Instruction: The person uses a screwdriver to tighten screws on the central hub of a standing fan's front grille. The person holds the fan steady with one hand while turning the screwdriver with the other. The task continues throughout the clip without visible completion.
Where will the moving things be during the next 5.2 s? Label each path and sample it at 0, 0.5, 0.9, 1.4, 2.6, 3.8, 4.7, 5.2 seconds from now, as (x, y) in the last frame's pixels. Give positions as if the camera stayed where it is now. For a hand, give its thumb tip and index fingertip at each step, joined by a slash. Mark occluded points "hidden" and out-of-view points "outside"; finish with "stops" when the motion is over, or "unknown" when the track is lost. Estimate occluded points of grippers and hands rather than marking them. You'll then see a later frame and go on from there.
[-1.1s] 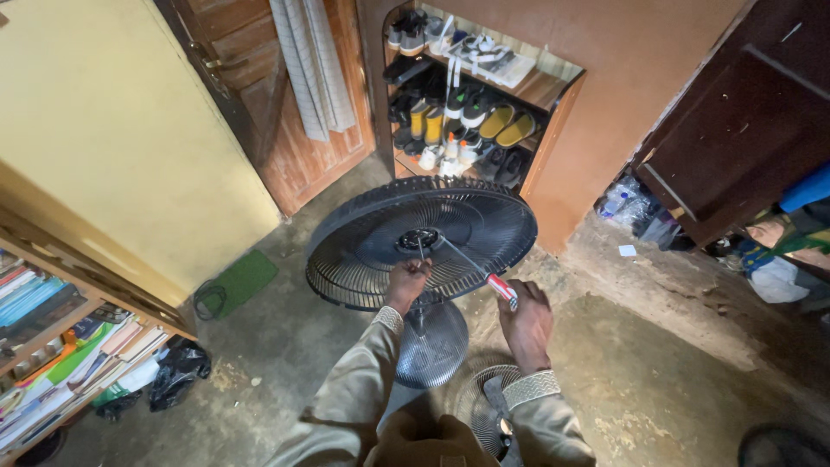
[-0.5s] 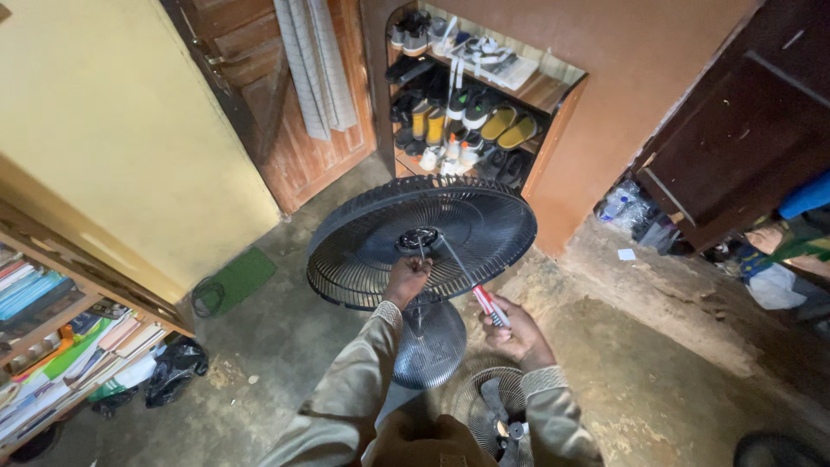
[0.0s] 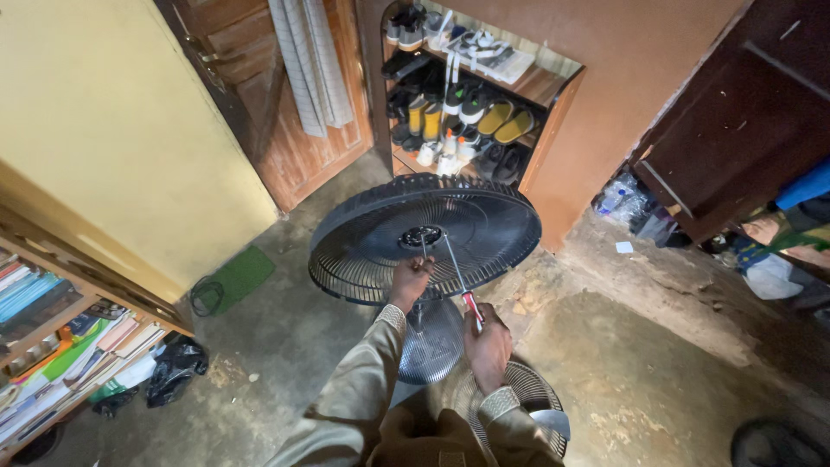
screwdriver with red, white and blue handle: (466, 292) (474, 290) (469, 289) (460, 291) (472, 294) (479, 290) (482, 289) (488, 280)
left hand: (432, 263)/(428, 270) (432, 256)/(427, 272) (431, 256)/(430, 270) (432, 255)/(425, 267) (486, 182)/(498, 178) (478, 189)/(503, 177) (479, 193)/(502, 178) (474, 188)/(497, 174)
right hand: (472, 317)/(479, 312) (480, 313)/(489, 309) (481, 300)/(468, 302) (470, 306)/(456, 304) (469, 306)/(480, 294) (483, 305)/(490, 294) (485, 303)/(493, 288) (500, 290)/(498, 294)

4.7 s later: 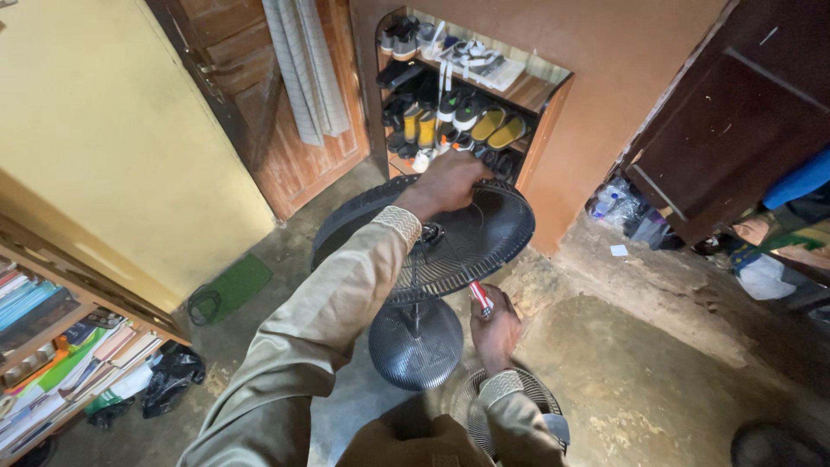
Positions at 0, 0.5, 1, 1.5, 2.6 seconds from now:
left hand: (467, 191)/(489, 175) (463, 185)/(485, 172) (467, 188)/(486, 173) (467, 188)/(485, 174) (498, 222)/(498, 198)
right hand: (476, 299)/(484, 284) (492, 286)/(490, 291) (486, 289)/(481, 291) (495, 290)/(488, 297) (485, 296)/(488, 294)

